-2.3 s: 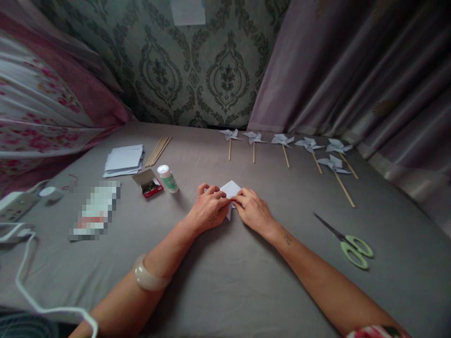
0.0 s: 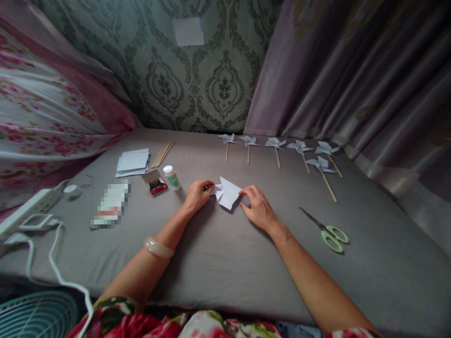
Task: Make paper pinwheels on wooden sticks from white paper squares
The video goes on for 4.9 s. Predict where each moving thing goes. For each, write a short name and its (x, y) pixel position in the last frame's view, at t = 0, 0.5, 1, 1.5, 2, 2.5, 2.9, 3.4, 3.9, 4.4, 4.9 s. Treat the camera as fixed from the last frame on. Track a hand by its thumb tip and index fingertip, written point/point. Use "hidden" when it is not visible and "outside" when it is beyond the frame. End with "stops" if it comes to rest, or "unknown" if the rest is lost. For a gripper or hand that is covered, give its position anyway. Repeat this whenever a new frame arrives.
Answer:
left hand: (212, 187)/(216, 188) (221, 185)/(224, 184) (225, 202)/(226, 204) (226, 205)/(227, 206) (226, 205)/(231, 201) (226, 205)/(232, 202) stops
right hand: (243, 203)/(238, 195) (233, 208)/(233, 209) (232, 207)/(232, 210) (233, 202)/(231, 202) (234, 201)/(234, 198) (234, 202)/(234, 196) (235, 202)/(234, 196) (235, 201)/(232, 198) (233, 201)/(229, 198) (234, 202)/(228, 201) (237, 199)/(230, 197)

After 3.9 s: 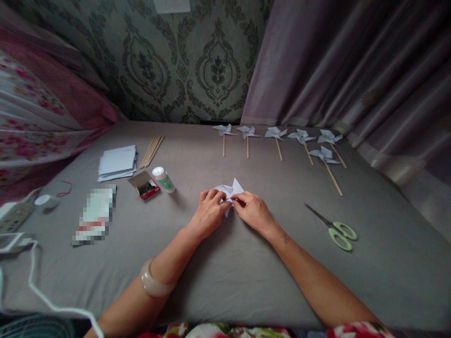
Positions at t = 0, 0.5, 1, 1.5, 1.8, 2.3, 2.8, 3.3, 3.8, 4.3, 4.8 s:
left hand: (226, 206)/(232, 206) (226, 207)/(232, 206) (225, 207)/(232, 206) (226, 206)/(230, 207) (219, 196)/(218, 198) (227, 199)/(221, 203) (215, 191)/(215, 192) (213, 186)/(215, 187) (214, 187)/(215, 186) (227, 205)/(227, 207) (227, 204)/(228, 206)
right hand: (235, 201)/(230, 198) (235, 203)/(229, 202) (238, 199)/(230, 197) (234, 201)/(231, 201) (235, 200)/(229, 200) (242, 195)/(237, 194) (251, 191)/(249, 187) (239, 202)/(230, 199) (236, 207)/(232, 209) (237, 208)/(233, 209) (233, 204)/(231, 204)

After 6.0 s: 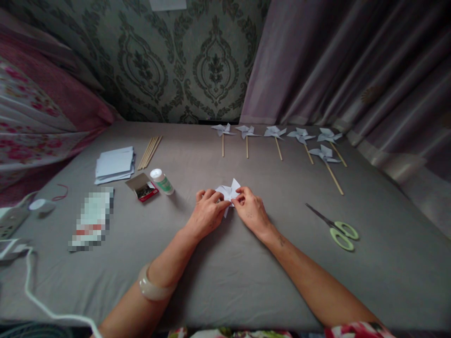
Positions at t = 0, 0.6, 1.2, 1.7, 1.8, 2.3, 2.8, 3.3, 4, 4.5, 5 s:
white folded paper pinwheel: (230, 195) (230, 195) (229, 194) (229, 194) (229, 195) (228, 196) (230, 197) (226, 197) (230, 197) (231, 198) (233, 204)
left hand: (226, 206)/(231, 205) (226, 207)/(232, 206) (226, 207)/(233, 205) (226, 207)/(232, 206) (226, 207)/(232, 207) (222, 204)/(228, 203) (214, 196)/(219, 194) (213, 196)/(218, 194) (215, 191)/(218, 183) (211, 193)/(215, 187) (214, 201)/(219, 200)
right hand: (234, 200)/(234, 193) (234, 199)/(230, 200) (234, 199)/(228, 199) (233, 200)/(229, 200) (234, 201)/(229, 200) (234, 203)/(231, 206) (239, 191)/(233, 191) (236, 200)/(229, 199) (247, 194)/(238, 189) (256, 202)/(250, 197) (248, 208)/(245, 199)

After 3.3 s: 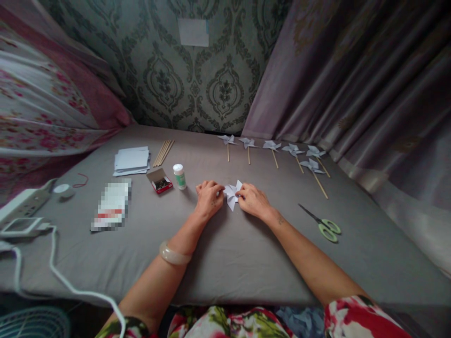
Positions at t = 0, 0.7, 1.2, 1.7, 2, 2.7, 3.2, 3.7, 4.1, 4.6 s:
white folded paper pinwheel: (233, 194) (236, 194) (236, 196) (237, 201) (239, 206) stops
left hand: (221, 192)/(225, 191) (223, 189)/(225, 183) (219, 191)/(222, 187) (222, 197)/(225, 197) (225, 209)/(228, 209) (156, 185)/(157, 184) (159, 182)/(158, 185) (154, 182)/(159, 183) (157, 183)/(157, 185) (156, 183)/(155, 184)
right hand: (241, 197)/(235, 197) (251, 191)/(243, 188) (258, 200)/(252, 197) (251, 205)/(248, 198) (251, 203)/(247, 195) (253, 200)/(253, 195) stops

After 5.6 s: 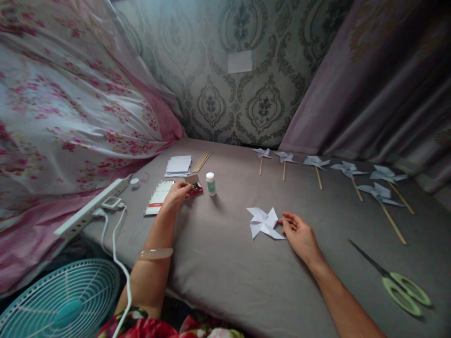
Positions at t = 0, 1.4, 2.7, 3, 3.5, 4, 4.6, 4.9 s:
white folded paper pinwheel: (264, 223) (263, 221) (270, 192) (263, 192) (262, 193) stops
small metal thumbtack: hidden (275, 229) (286, 197) (270, 195) (265, 197) stops
left hand: (195, 184)/(193, 187) (259, 218)/(258, 222) (274, 193)/(268, 189) (265, 193)/(260, 192) (265, 195)/(263, 191) stops
right hand: (282, 220)/(281, 216) (275, 229)/(273, 230) (287, 197)/(287, 198) (272, 195)/(271, 197) (268, 197)/(267, 198) stops

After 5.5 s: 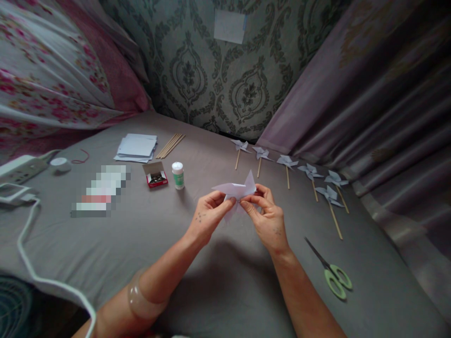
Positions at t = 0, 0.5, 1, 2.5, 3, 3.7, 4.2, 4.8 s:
white folded paper pinwheel: (237, 195) (238, 196) (238, 196) (239, 197) (239, 201) (236, 209) stops
left hand: (240, 199)/(241, 193) (241, 201)/(242, 196) (242, 203)/(242, 196) (243, 204)/(242, 197) (241, 204)/(239, 199) (241, 210)/(238, 208) (239, 211)/(235, 210) (238, 212)/(234, 211)
right hand: (242, 202)/(240, 203) (242, 201)/(239, 202) (241, 200)/(239, 200) (241, 200)/(246, 190) (240, 202)/(240, 197) (237, 210)/(236, 206) stops

